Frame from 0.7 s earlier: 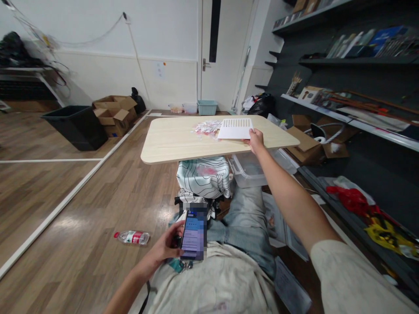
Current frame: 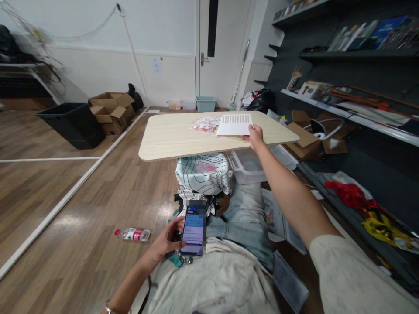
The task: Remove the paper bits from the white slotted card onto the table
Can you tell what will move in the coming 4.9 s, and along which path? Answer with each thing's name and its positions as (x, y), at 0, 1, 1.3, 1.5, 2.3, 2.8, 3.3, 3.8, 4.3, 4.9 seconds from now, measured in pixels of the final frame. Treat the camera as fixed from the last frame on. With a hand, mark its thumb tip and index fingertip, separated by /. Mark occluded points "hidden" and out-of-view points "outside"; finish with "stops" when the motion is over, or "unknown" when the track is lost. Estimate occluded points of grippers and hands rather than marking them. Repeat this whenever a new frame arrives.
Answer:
left hand: (186, 240)/(186, 219) (199, 204)/(201, 198) (184, 216)/(183, 207) (181, 226)/(180, 217) (193, 229)/(185, 219) (189, 228)/(185, 220) (194, 247)/(185, 221) (186, 228)/(186, 221) (190, 238)/(186, 221) (189, 239)/(185, 221)

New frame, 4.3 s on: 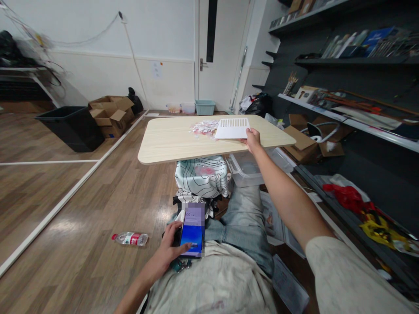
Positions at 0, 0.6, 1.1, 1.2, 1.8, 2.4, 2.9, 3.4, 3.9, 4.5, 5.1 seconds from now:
left hand: (189, 241)/(184, 225) (188, 242)/(184, 224) (184, 241)/(184, 225) (183, 243)/(183, 225) (186, 246)/(184, 225) (178, 247)/(182, 226) (185, 242)/(183, 226) (183, 243)/(183, 226) (180, 246)/(183, 226) (185, 237)/(183, 226) (188, 232)/(184, 226)

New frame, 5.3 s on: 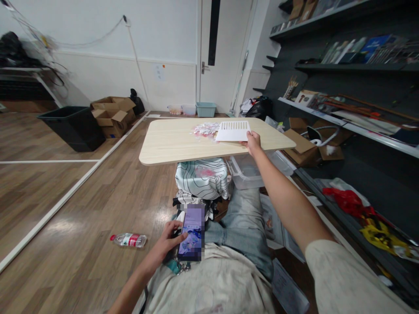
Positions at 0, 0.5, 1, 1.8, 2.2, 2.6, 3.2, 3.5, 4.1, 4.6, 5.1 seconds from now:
left hand: (186, 232)/(183, 228) (176, 207)/(172, 213) (179, 139)/(178, 138) (184, 141)/(181, 139) stops
right hand: (245, 130)/(245, 132) (247, 129)/(246, 131) (244, 130)/(243, 135) (236, 131)/(238, 133) (239, 132)/(240, 133) (239, 133)/(239, 133) (239, 134)/(239, 133) (240, 135)/(239, 134) (241, 133)/(242, 133) stops

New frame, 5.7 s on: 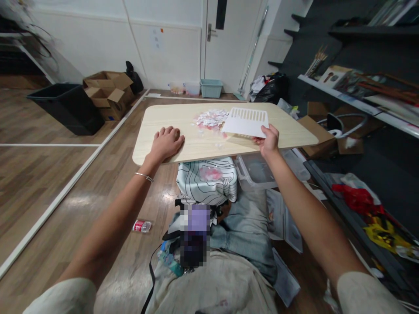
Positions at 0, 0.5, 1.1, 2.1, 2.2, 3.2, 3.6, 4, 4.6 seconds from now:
left hand: (183, 137)/(182, 134) (183, 137)/(182, 135) (182, 139)/(181, 134) (182, 138)/(179, 134) (182, 138)/(179, 133) (180, 130)/(173, 124) (179, 129)/(174, 127) stops

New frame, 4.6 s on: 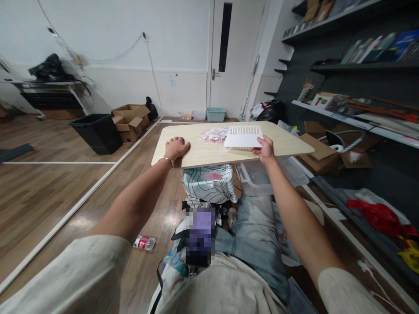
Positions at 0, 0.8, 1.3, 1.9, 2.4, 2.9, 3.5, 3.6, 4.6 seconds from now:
white slotted card: (244, 137) (239, 144) (239, 146) (244, 142) (238, 146) (240, 146) (243, 138) stops

